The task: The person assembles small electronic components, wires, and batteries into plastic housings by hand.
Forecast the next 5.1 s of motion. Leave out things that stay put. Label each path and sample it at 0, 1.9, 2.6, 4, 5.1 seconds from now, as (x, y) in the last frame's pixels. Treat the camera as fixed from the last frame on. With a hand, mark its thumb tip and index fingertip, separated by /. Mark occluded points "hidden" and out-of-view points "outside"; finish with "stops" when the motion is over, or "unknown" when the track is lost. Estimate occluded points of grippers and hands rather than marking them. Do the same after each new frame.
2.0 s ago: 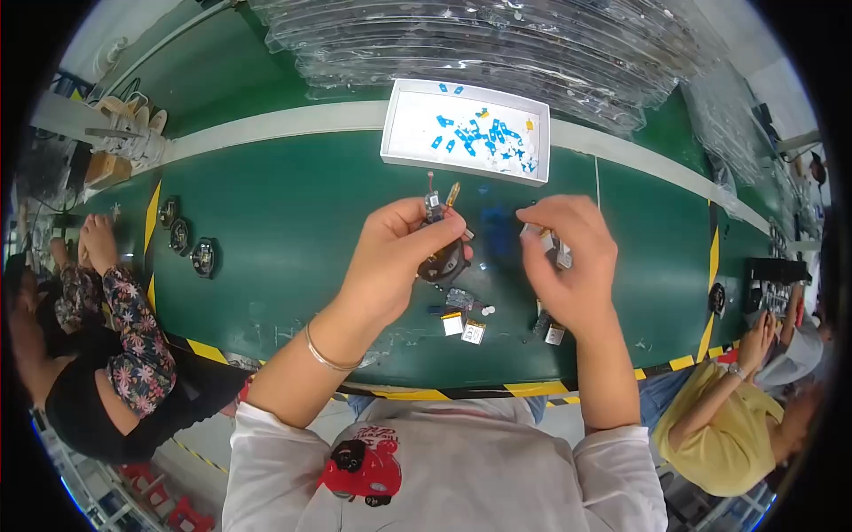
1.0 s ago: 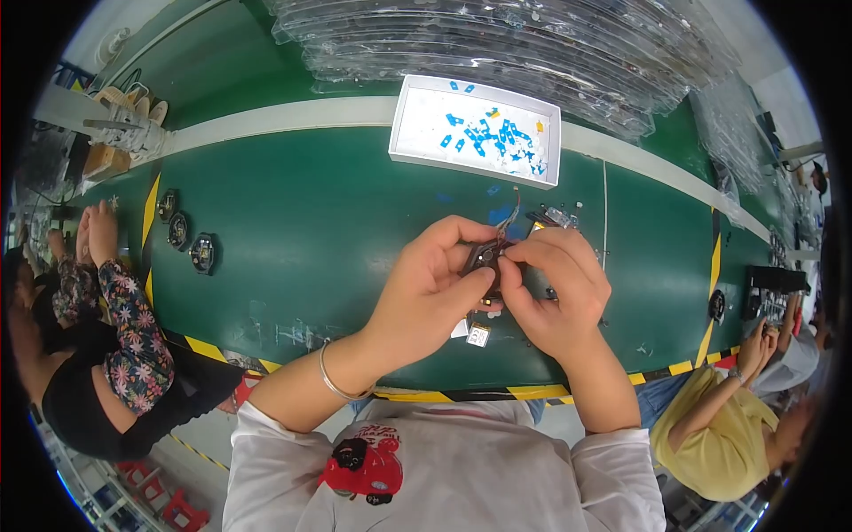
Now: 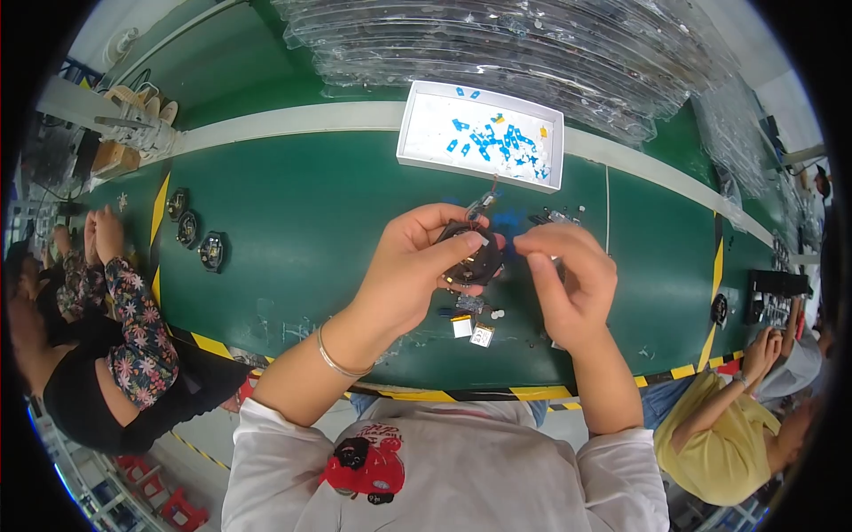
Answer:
round black watch housing with circuit board: (470, 254) (700, 293) stops
round black watch housing: (213, 251) (213, 251) (213, 251) (213, 251) (519, 255)
small circuit board with battery and wires: (469, 307) (500, 276) (513, 272) (557, 262) (569, 270)
left hand: (474, 234)/(482, 221) (488, 259)/(488, 266) (499, 266)/(504, 264) (413, 277)/(404, 247) (512, 250)/(519, 222)
right hand: (532, 255)/(525, 243) (523, 277)/(517, 270) (525, 261)/(529, 252) (539, 255)/(538, 247) (549, 255)/(555, 250)

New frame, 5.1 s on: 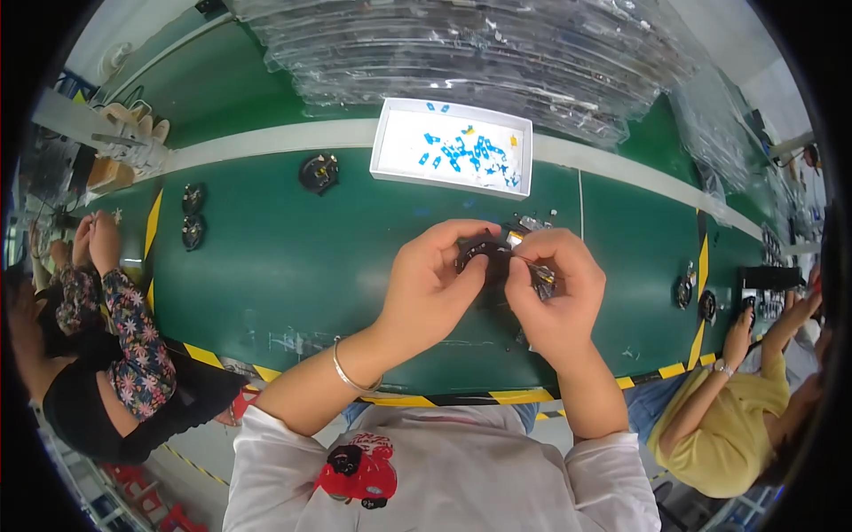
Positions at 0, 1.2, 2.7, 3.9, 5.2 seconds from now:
round black watch housing: (482, 262) (459, 263) (472, 258) (475, 260) (461, 262)
small circuit board with battery and wires: (539, 275) (517, 288) (521, 277) (517, 283) (517, 284)
left hand: (484, 259)/(490, 232) (471, 256)/(477, 247) (474, 257)/(481, 222) (480, 264)/(489, 232) (473, 256)/(480, 242)
right hand: (521, 263)/(524, 257) (489, 274)/(502, 268) (500, 259)/(507, 245) (500, 268)/(505, 265) (494, 268)/(503, 249)

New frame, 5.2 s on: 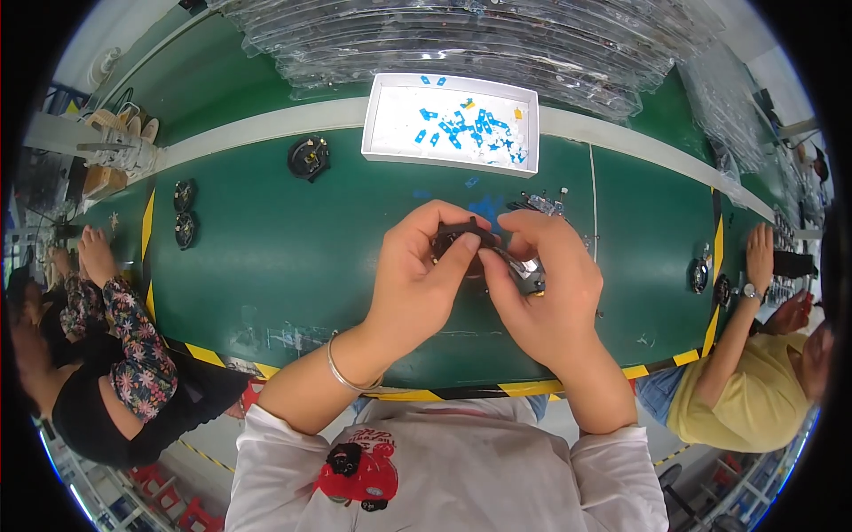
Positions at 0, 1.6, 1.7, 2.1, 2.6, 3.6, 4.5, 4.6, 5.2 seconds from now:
round black watch housing: (462, 246) (470, 278) (469, 278) (461, 270) (463, 270) (442, 275) (442, 251) stops
small circuit board with battery and wires: (524, 270) (474, 226) (470, 223) (453, 216) (457, 222) (435, 223) (427, 198) (429, 198) (450, 205)
left hand: (475, 239)/(483, 223) (488, 248)/(491, 250) (487, 246)/(493, 248) (472, 235)/(478, 226) (474, 243)/(480, 236) (452, 236)/(462, 224) (437, 227)/(445, 222) (438, 227)/(448, 220) (443, 225)/(454, 209)
right hand: (498, 252)/(508, 231) (512, 235)/(514, 219) (511, 236)/(515, 221) (498, 254)/(498, 242) (505, 250)/(504, 242) (473, 271)/(472, 249) (450, 244)/(458, 238) (450, 243)/(458, 240) (457, 241)/(460, 237)

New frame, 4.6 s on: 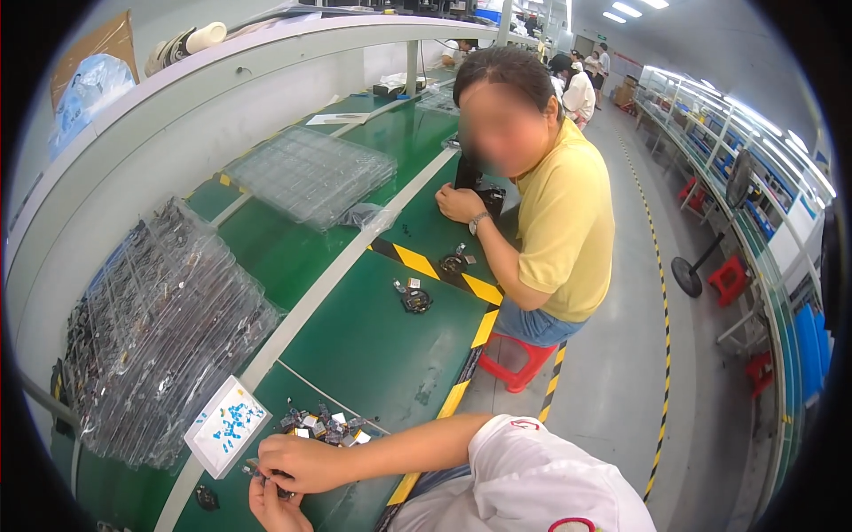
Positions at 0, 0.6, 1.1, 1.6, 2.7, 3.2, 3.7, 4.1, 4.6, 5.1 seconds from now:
round black watch housing: (282, 484) (279, 483) (277, 483) (274, 481) (271, 487) (279, 488) (291, 485) (307, 495) (328, 312) (332, 322)
small circuit board with battery and wires: (252, 469) (259, 464) (263, 460) (268, 456) (259, 462) (269, 460) (287, 407) (304, 364) (326, 313) hidden
left hand: (269, 476)/(271, 468) (266, 474)/(266, 462) (277, 483)/(269, 467) (284, 476)/(272, 454) (270, 471)/(270, 462) (278, 472)/(280, 462) (294, 470)/(295, 461) (307, 488)/(305, 482) (280, 479)/(277, 469) (322, 468)/(302, 464)
right hand: (277, 478)/(278, 473) (279, 474)/(278, 471) (283, 479)/(270, 467) (289, 463)/(279, 461) outside/(373, 520) unknown

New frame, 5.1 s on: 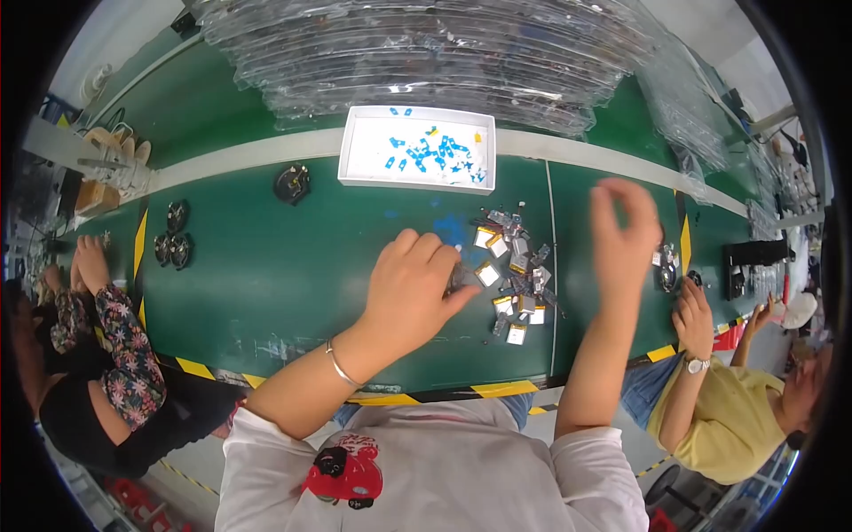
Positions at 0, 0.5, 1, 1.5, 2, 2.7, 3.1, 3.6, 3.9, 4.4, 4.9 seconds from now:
small circuit board with battery and wires: (465, 277) (451, 274) (459, 263) (461, 270) (444, 253) (437, 246) (431, 243) (446, 258) (452, 261) (452, 266) (453, 268)
left hand: (460, 289)/(451, 266) (443, 287)/(439, 276) (440, 278)/(435, 276) (447, 269)/(453, 257) (435, 253)/(436, 248) (431, 250)/(429, 246) (428, 246)/(423, 245) (445, 260)/(445, 244) (448, 268)/(448, 262) (446, 276)/(450, 275) (447, 276)/(448, 275)
right hand: (602, 196)/(610, 186) (483, 268)/(479, 261) (481, 259)/(482, 250) (476, 254)/(479, 248) (441, 278)/(460, 271) (442, 280)/(446, 263) (444, 273)/(442, 261) (481, 240)/(484, 233) (464, 255)/(464, 244) (459, 264)/(457, 251) (468, 263)/(469, 256)

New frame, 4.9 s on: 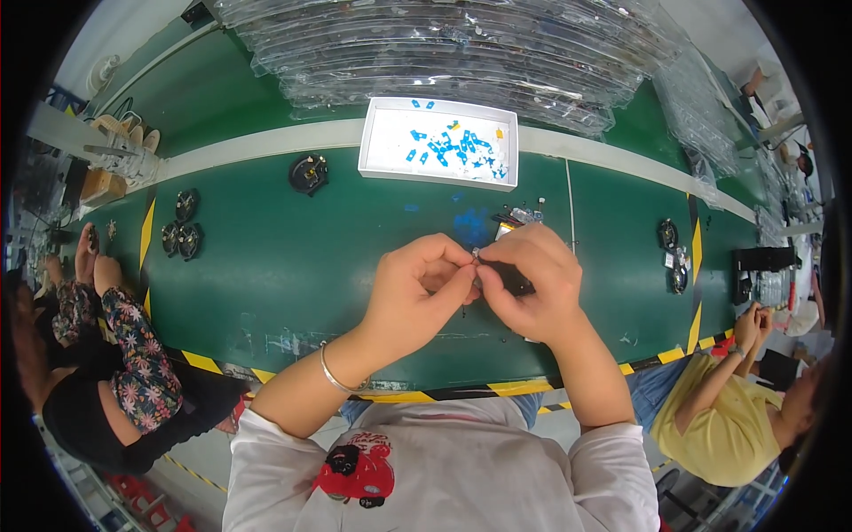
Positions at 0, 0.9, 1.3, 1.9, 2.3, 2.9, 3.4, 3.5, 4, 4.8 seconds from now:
round black watch housing: (309, 174) (309, 174) (308, 173) (375, 232) (454, 257) (456, 264) (460, 265) (460, 265) (444, 258) (443, 260)
small circuit board with battery and wires: (475, 266) (473, 245) (495, 244) (506, 257) (514, 284) (516, 282) (521, 281) (520, 282) (496, 273) (484, 264)
left hand: (469, 273)/(470, 272) (452, 239)/(464, 229) (306, 179)/(297, 140) (376, 204)/(390, 192) (451, 252)/(466, 222) (458, 260)/(475, 228) (458, 269)/(477, 240) (460, 269)/(477, 239) (455, 253)/(461, 236) (444, 252)/(453, 233)
right hand: (490, 261)/(493, 255) (476, 257)/(481, 233) (501, 249)/(504, 239) (505, 259)/(509, 250) (494, 280)/(501, 275) (489, 276)/(499, 268) (493, 275)/(501, 269) (493, 274)/(502, 268) (478, 273)/(489, 262) (487, 281)/(495, 269)

